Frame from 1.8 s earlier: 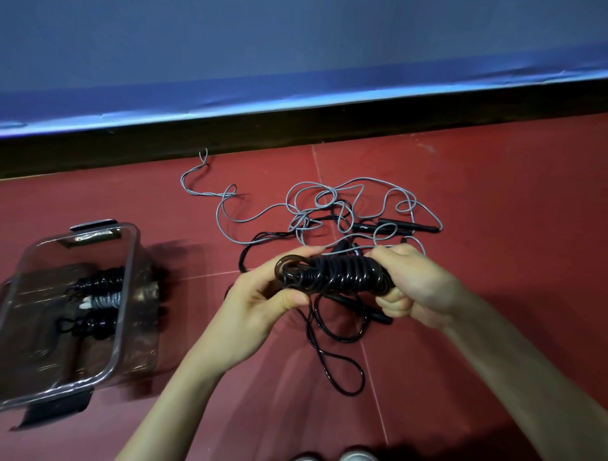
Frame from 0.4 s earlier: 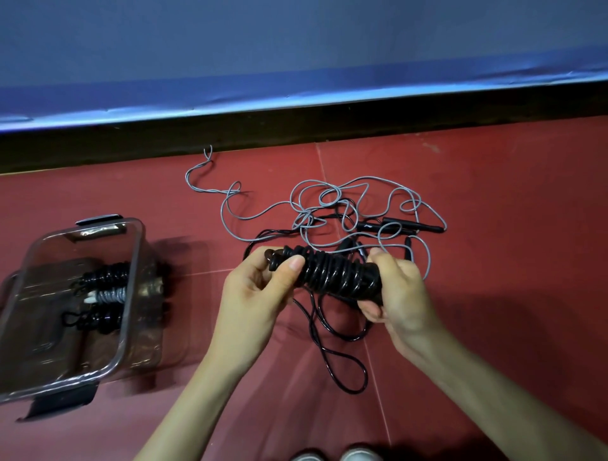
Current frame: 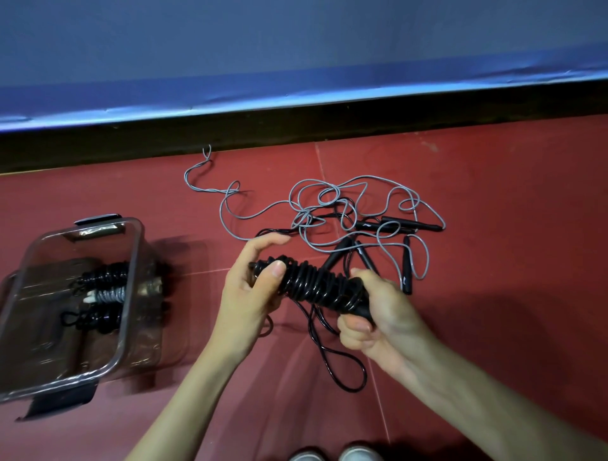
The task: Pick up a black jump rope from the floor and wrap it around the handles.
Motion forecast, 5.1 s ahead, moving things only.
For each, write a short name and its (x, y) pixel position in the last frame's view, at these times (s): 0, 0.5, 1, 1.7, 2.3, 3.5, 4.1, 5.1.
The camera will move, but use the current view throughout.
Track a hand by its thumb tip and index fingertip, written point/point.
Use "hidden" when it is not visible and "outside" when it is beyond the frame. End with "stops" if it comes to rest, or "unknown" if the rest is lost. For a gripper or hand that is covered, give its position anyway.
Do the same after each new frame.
coiled black jump rope: (313, 285) (290, 265) (313, 265) (311, 270) (292, 262) (307, 275) (300, 275) (290, 281)
left hand: (286, 261)/(294, 248) (260, 227)/(263, 261) (278, 230)/(271, 273) (281, 235)/(285, 254) (262, 232)/(259, 267) (275, 240)/(281, 264) (273, 234)/(273, 256) (279, 231)/(273, 268)
right hand: (348, 272)/(351, 293) (330, 246)/(335, 268) (355, 248)/(359, 267) (338, 274)/(350, 304) (320, 259)/(326, 271) (329, 299)/(334, 315) (307, 304)/(321, 297) (293, 321)/(305, 303)

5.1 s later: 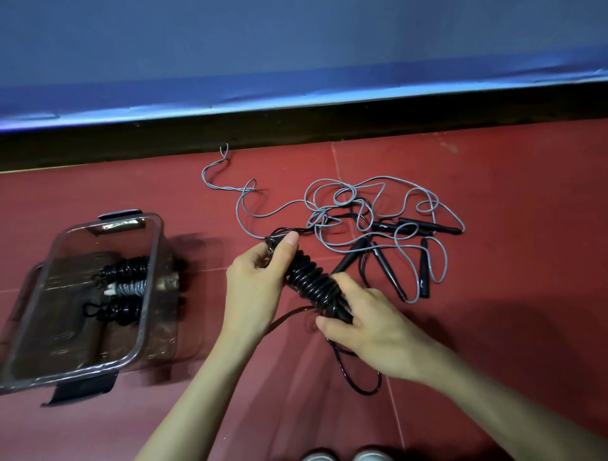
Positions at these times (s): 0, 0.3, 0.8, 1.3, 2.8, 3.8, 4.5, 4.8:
coiled black jump rope: (310, 279) (326, 276) (324, 282) (321, 281) (330, 289) (329, 287) (336, 287) (339, 279)
left hand: (301, 229)/(293, 266) (307, 229)/(304, 255) (309, 238)/(304, 276) (306, 237)/(300, 257) (321, 253)/(306, 274) (316, 243)/(303, 261) (315, 254)/(316, 249) (320, 249)/(302, 266)
right hand: (312, 320)/(324, 302) (340, 293)/(311, 312) (318, 314)/(321, 287) (331, 325)/(318, 302) (329, 328)/(319, 280) (320, 319)/(332, 257) (330, 324)/(317, 243) (327, 303)/(319, 231)

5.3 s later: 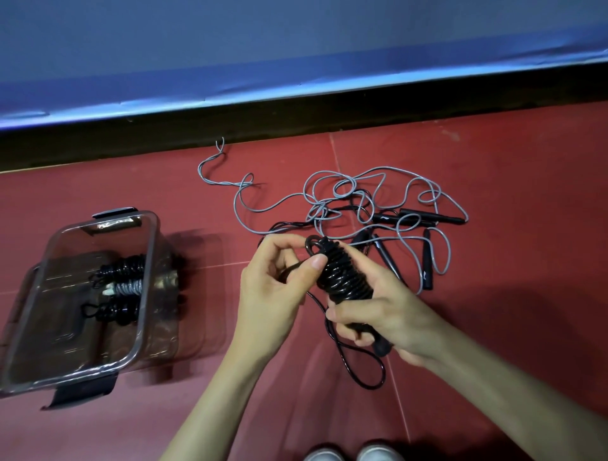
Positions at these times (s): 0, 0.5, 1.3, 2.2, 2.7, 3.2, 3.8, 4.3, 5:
left hand: (322, 253)/(310, 247) (319, 271)/(313, 239) (310, 271)/(316, 254) (312, 268)/(309, 238) (313, 283)/(322, 276) (315, 281)/(316, 265) (319, 290)/(305, 279) (327, 276)/(316, 268) (323, 286)/(324, 259)
right hand: (326, 316)/(309, 251) (333, 309)/(323, 245) (352, 309)/(330, 245) (340, 313)/(328, 247) (348, 309)/(338, 237) (355, 306)/(337, 234) (355, 315)/(329, 247) (365, 302)/(346, 237) (366, 303)/(348, 240)

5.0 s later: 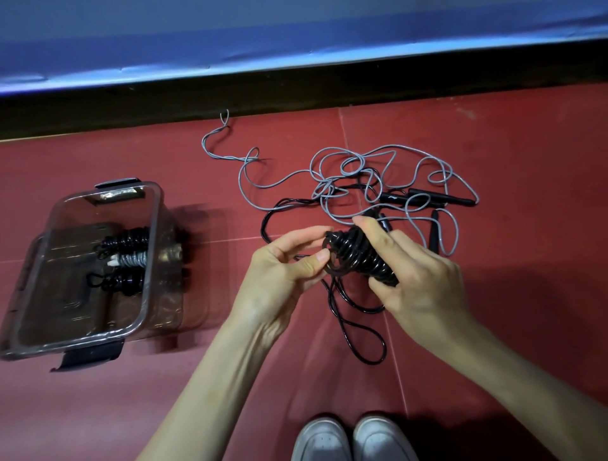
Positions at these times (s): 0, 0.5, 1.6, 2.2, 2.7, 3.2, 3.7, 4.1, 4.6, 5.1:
coiled black jump rope: (363, 257) (368, 266) (373, 271) (368, 270) (374, 261) (355, 265) (292, 266) (229, 251) (147, 252) (130, 244)
left hand: (331, 259)/(332, 232) (341, 267)/(330, 255) (346, 266)/(337, 256) (341, 259)/(322, 260) (343, 247)/(336, 244) (309, 248)/(314, 237) (270, 285)/(262, 224) (195, 272)/(183, 230) (109, 276)/(100, 233) (98, 267)/(89, 233)
right hand: (373, 278)/(358, 213) (370, 283)/(365, 232) (375, 287)/(367, 236) (374, 284)/(366, 230) (378, 281)/(372, 232) (358, 285)/(361, 233) (297, 305)/(285, 260) (238, 273)/(213, 239) (142, 266)/(118, 239) (140, 269)/(135, 238)

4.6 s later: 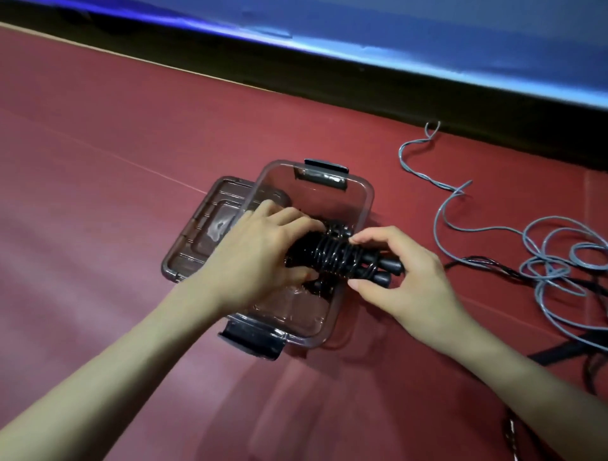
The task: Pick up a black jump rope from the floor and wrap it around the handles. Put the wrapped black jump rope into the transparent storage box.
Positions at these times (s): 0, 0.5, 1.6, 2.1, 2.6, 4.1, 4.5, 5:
coiled black jump rope: (340, 257) (309, 230) (294, 232) (294, 232) (294, 232) hidden hidden hidden
loose black jump rope: (551, 355) (551, 355) (551, 355) (551, 355) (541, 391) outside hidden hidden
left hand: (317, 276)/(324, 224) (279, 242)/(286, 205) (375, 220)/(391, 221) (540, 356)/(555, 363) (524, 410)/(541, 406) outside unknown
right hand: (352, 283)/(351, 245) (337, 277)/(339, 238) (439, 277)/(433, 266) outside outside outside unknown

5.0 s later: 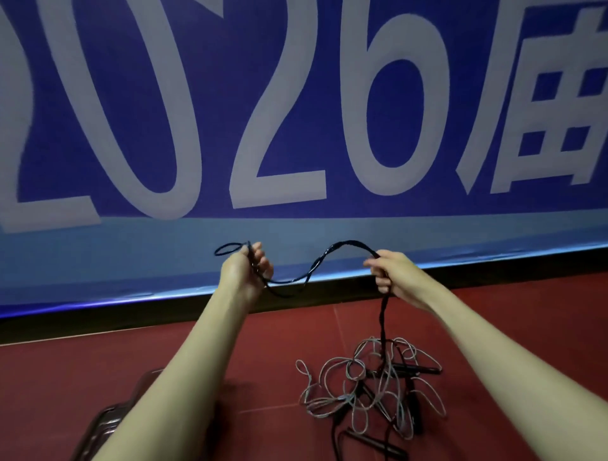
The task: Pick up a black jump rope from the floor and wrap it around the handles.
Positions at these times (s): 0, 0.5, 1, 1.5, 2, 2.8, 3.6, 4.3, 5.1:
loose black jump rope: (366, 249) (357, 255) (349, 268) (325, 259) (345, 281) (304, 260) (336, 284) (304, 220) (345, 325)
left hand: (248, 248)/(258, 247) (310, 263)/(317, 263) (327, 256)/(329, 272) (262, 247)/(262, 262) (301, 271)/(314, 276) (265, 237)/(272, 246) (322, 278)/(324, 299) (278, 211)/(284, 229) (338, 295)/(347, 307)
right hand: (367, 262)/(368, 266) (354, 260)/(353, 269) (354, 294)/(360, 293) (387, 313)/(391, 329) (363, 271)/(370, 287) (362, 343)/(367, 349) (346, 283)/(351, 297) (372, 336)/(373, 342) (355, 276)/(358, 284)

